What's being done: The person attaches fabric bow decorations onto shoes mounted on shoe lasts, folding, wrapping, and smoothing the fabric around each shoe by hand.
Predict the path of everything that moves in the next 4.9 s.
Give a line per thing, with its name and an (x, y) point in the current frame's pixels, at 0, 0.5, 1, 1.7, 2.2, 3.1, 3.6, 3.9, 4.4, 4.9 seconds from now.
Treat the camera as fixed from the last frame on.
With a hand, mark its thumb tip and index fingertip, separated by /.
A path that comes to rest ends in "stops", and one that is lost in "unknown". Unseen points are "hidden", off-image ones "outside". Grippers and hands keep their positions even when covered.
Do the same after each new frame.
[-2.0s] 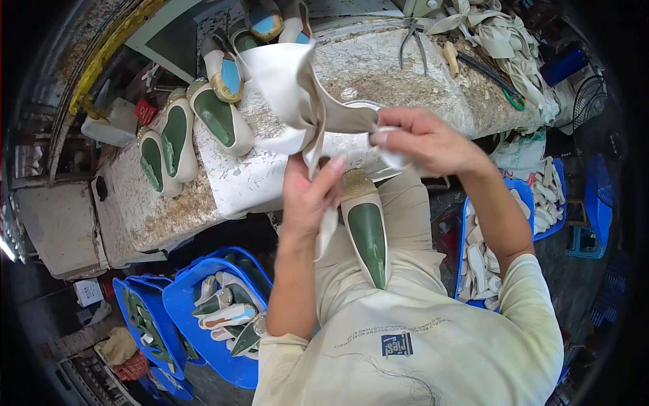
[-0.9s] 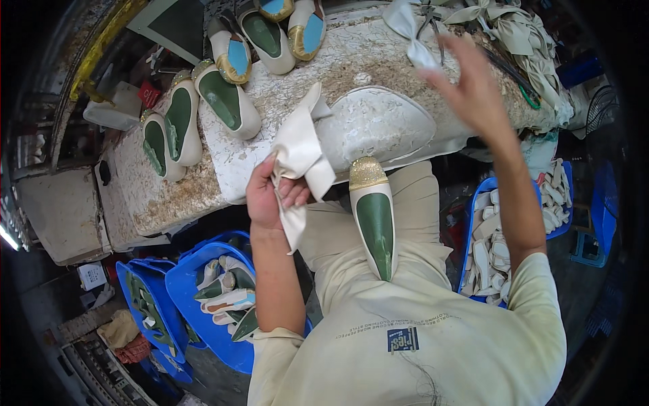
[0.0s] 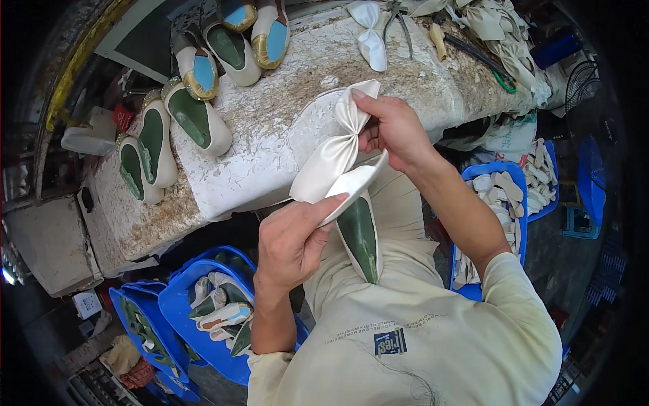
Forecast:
cream satin bow: (353, 134) (359, 136) (357, 134) (385, 94) (318, 83) stops
cream satin bow: (350, 188) (337, 206) (335, 208) (320, 204) (281, 187) (354, 205) (349, 202) (350, 207) (340, 214) (350, 223)
left hand: (331, 225)/(339, 199) (321, 236)/(325, 228) (311, 238)/(320, 231) (297, 226)/(295, 213) (256, 180)/(266, 159) (353, 214)/(347, 212) (346, 214)/(341, 208) (343, 222)/(334, 216) (340, 223)/(325, 195) (360, 225)/(356, 215)
right hand: (358, 91)/(354, 117) (370, 91)/(364, 113) (367, 89)/(360, 111) (398, 66)/(386, 76) (333, 112)/(348, 73) (376, 213)/(372, 198) (382, 214)/(375, 199) (378, 219)/(376, 204) (362, 228)/(362, 230) (371, 232)/(377, 226)

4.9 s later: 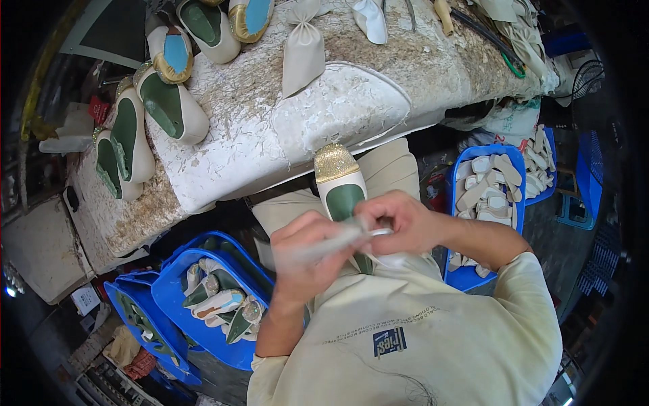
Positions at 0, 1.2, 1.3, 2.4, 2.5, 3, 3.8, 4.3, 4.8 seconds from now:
cream shoe with gold toe on green last: (344, 195) (345, 205) (346, 206) (355, 272) (355, 271) (323, 272) (300, 232) (297, 227) (304, 223)
cream satin bow: (345, 239) (334, 166) (334, 166) (339, 265) (338, 264) (311, 265) (276, 197) stops
left hand: (357, 242)/(352, 229) (328, 171)/(313, 159) (327, 170)/(310, 159) (317, 266)/(355, 233) (329, 246)/(362, 228) (299, 246)/(330, 240) (284, 202)/(274, 192) (278, 208)/(271, 197) (289, 215)/(280, 194)
right hand: (370, 248)/(377, 240) (345, 175)/(354, 156) (345, 173)/(355, 154) (366, 265)/(367, 255) (366, 265)/(370, 255) (353, 266)/(357, 277) (288, 198)/(293, 195) (286, 194)/(288, 188) (287, 188)/(291, 183)

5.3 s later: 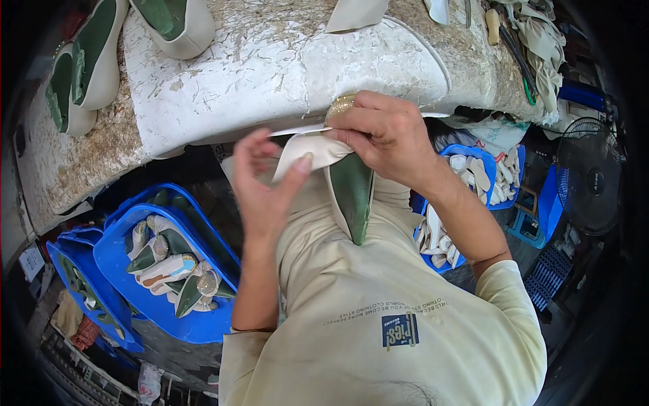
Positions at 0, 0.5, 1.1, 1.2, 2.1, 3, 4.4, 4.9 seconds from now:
cream shoe with gold toe on green last: (351, 175) (367, 197) (404, 249) (407, 249) (383, 237) (165, 353) hidden hidden
cream shoe with gold toe on green last: (98, 56) (98, 56) (98, 56) (98, 56) (98, 56) hidden (362, 401) (462, 294)
cream satin bow: (356, 14) (356, 14) (356, 14) (356, 14) (356, 14) (356, 14) hidden (364, 95)
cream satin bow: (322, 147) (360, 158) (397, 216) (400, 220) (385, 214) (152, 339) hidden hidden
left hand: (302, 158)/(277, 137) (331, 136)/(340, 143) (389, 185)/(390, 181) (400, 191)/(398, 177) (370, 168)/(356, 166) (125, 335)/(122, 321) outside/(339, 398) (472, 201)/(454, 187)
right hand: (340, 132)/(341, 128) (407, 109)/(395, 103) (433, 171)/(414, 182) (434, 172)/(414, 184) (406, 253)/(418, 248) (391, 287)/(390, 285) unknown

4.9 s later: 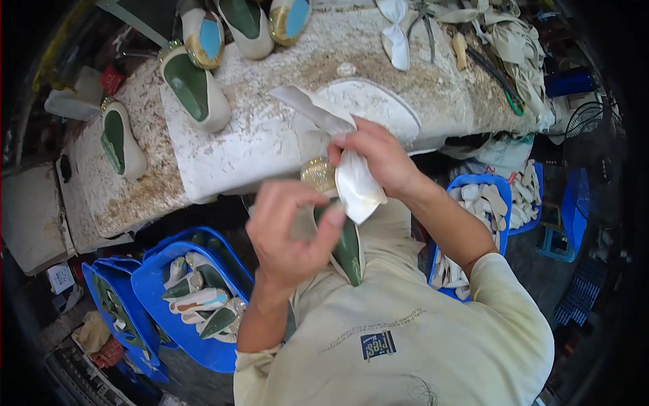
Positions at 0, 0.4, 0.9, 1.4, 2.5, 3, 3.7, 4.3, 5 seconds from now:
cream shoe with gold toe on green last: (338, 228) (338, 228) (338, 228) (338, 228) (338, 228) (338, 228) (343, 240) (363, 305) (359, 281)
cream satin bow: (345, 142) (396, 60) (325, 148) (341, 237) (341, 252) (319, 184) (318, 193) (323, 260) (324, 249)
left hand: (338, 207)/(316, 200) (249, 246)/(253, 235) (330, 186)/(327, 187) (291, 225)/(291, 209) (342, 252)/(326, 237) (313, 187)/(303, 182) (305, 193)/(328, 179) (291, 252)/(335, 232) (297, 247)/(339, 234)
right hand: (339, 140)/(326, 139) (386, 67)/(385, 47) (338, 170)/(332, 180) (362, 261)/(356, 243) (345, 223)/(336, 249) (324, 179)/(331, 176) (347, 180)/(350, 179) (358, 263)/(357, 257) (358, 247)/(368, 262)

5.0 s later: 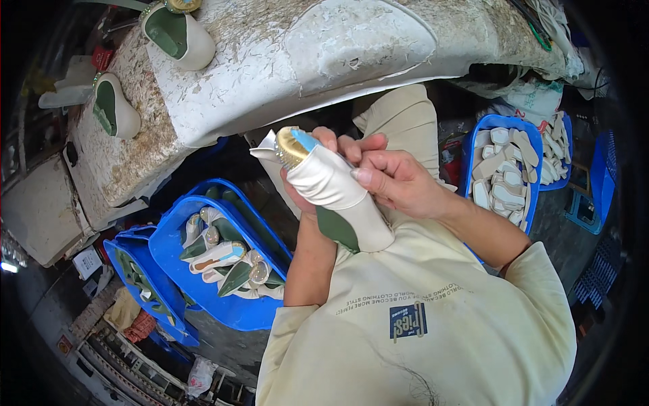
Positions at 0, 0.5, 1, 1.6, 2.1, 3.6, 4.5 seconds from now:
cream shoe with gold toe on green last: (335, 193) (350, 156) (340, 161) (343, 160) (347, 151) (355, 176) (330, 182)
cream satin bow: (319, 178) (301, 100) (259, 119) (261, 121) (292, 117) (335, 167) (289, 194)
left hand: (276, 170)/(330, 150) (304, 102)/(312, 93) (242, 146)/(251, 128) (256, 134)/(261, 136) (267, 108)/(278, 107) (320, 131)/(318, 129) (278, 173)/(273, 158)
right hand: (358, 168)/(376, 191) (322, 99)/(323, 87) (270, 104)/(265, 98) (269, 101)/(268, 94) (281, 66)/(288, 69) (373, 196)/(370, 187) (297, 203)/(298, 173)

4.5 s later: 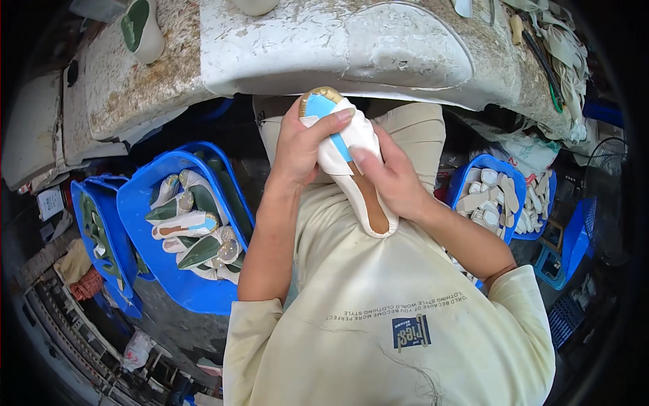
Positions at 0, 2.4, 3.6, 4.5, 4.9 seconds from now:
black strap: hidden (366, 134) (366, 134) (342, 209) (379, 178)
left hand: (347, 114)/(338, 101) (357, 281)/(361, 274) (383, 185)/(378, 181) (336, 232)/(330, 215) (274, 241)/(273, 246)
right hand: (359, 150)/(355, 127) (456, 139)/(454, 147) (445, 182)/(432, 199) (353, 231)/(357, 216) (361, 212)/(364, 202)

